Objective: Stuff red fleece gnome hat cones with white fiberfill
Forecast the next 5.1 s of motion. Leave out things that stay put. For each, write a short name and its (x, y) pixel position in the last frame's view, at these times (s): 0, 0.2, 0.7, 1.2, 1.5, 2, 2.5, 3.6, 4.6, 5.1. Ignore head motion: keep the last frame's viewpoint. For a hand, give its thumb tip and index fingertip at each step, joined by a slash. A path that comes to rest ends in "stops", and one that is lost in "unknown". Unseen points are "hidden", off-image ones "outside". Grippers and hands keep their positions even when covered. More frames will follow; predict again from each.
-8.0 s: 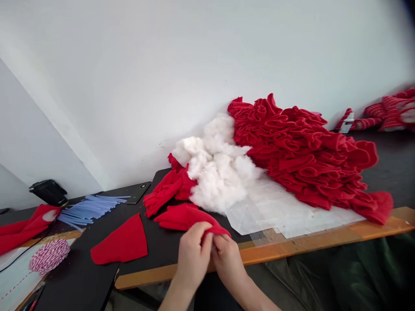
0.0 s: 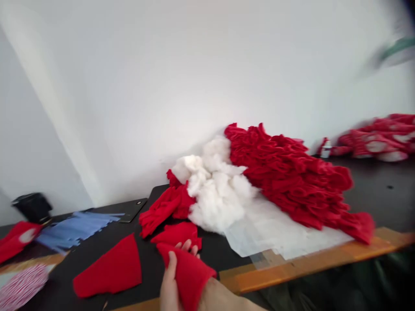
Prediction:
red fleece hat cone: (188, 272) (175, 260) (166, 255) (177, 263) (192, 252) (215, 225) (238, 191) (267, 253) (248, 224) (243, 232)
long white fiberfill clump: hidden hidden hidden hidden hidden (228, 174) (238, 168) hidden hidden (271, 256)
left hand: (177, 253)/(176, 241) (170, 247)/(171, 237) (151, 242)/(155, 230) (165, 241)/(168, 233) (177, 232)/(183, 225) (204, 207)/(211, 208) (248, 187)/(248, 182) (262, 223)/(261, 228) (238, 202)/(240, 202) (228, 210)/(232, 210)

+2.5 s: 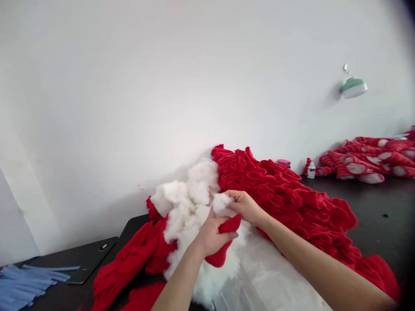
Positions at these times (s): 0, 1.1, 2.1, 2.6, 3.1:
red fleece hat cone: (224, 239) outside (240, 294) outside outside
long white fiberfill clump: (223, 205) hidden hidden outside outside
left hand: (236, 233)/(237, 225) (259, 295)/(259, 300) (225, 258)/(228, 252) (210, 276)/(217, 271) (211, 296)/(217, 292)

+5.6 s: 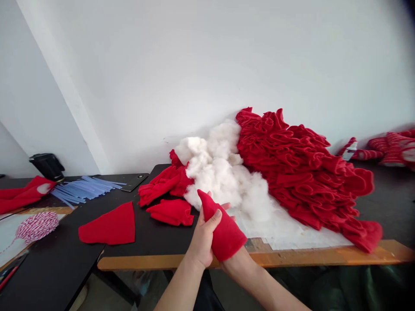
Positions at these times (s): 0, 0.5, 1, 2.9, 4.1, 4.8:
red fleece hat cone: (222, 230) (214, 225) (200, 218) (255, 206) (220, 225) (220, 221)
round white fiberfill clump: hidden hidden hidden (332, 213) (230, 240) (224, 242)
left hand: (218, 209)/(208, 195) (203, 203)/(204, 194) (190, 202)/(204, 200) (249, 189)/(253, 192) (222, 216)/(227, 218) (214, 232)/(212, 225)
right hand: (209, 216)/(204, 198) (216, 245)/(198, 224) (210, 240)/(196, 231) (329, 208)/(311, 204) (231, 236)/(227, 219) (236, 233)/(229, 224)

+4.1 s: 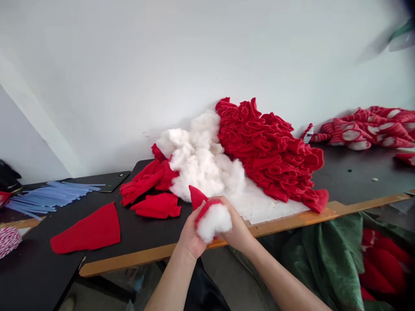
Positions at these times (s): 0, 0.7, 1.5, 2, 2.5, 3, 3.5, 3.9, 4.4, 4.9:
red fleece hat cone: (204, 210) (204, 207) (201, 205) (206, 204) (203, 201) (197, 202) (200, 202) (194, 207) (195, 211) (184, 217)
round white fiberfill clump: (215, 222) (209, 224) (205, 223) (205, 216) (205, 209) (197, 211) (204, 209) (210, 211) (203, 219) (196, 228)
left hand: (206, 202)/(210, 202) (200, 217)/(198, 212) (190, 214)/(188, 211) (203, 214)/(194, 206) (195, 206)/(191, 205) (196, 208)/(184, 201) (193, 207)/(184, 207) (188, 198)/(190, 190) (191, 205)/(185, 193) (180, 211)/(173, 194)
right hand: (216, 218)/(211, 203) (219, 214)/(213, 208) (217, 214)/(209, 205) (217, 211)/(215, 204) (213, 209)/(207, 195) (207, 211)/(206, 204) (211, 203)/(209, 200) (222, 214)/(216, 202) (202, 234)/(189, 220) (220, 239)/(211, 225)

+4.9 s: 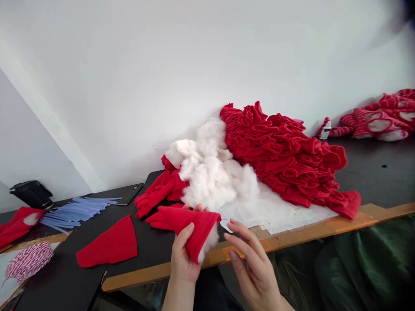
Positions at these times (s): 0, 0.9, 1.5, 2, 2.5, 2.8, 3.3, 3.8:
red fleece hat cone: (196, 230) (198, 226) (180, 202) (186, 206) (198, 204) (204, 202) (201, 212) (199, 211)
round white fiberfill clump: (209, 241) (194, 214) (187, 202) (195, 209) (207, 211) (214, 217) (212, 212) (211, 209)
left hand: (191, 223)/(184, 206) (207, 223)/(203, 215) (176, 195)/(176, 190) (187, 202)/(188, 195) (195, 195)/(197, 191) (209, 207)/(196, 195) (204, 209)/(203, 202) (204, 209)/(208, 207)
right hand: (235, 253)/(224, 239) (214, 229)/(209, 229) (229, 171)/(231, 168) (212, 191)/(212, 194) (213, 192)/(203, 188) (223, 196)/(217, 191) (221, 207)/(219, 201) (215, 223)/(210, 214)

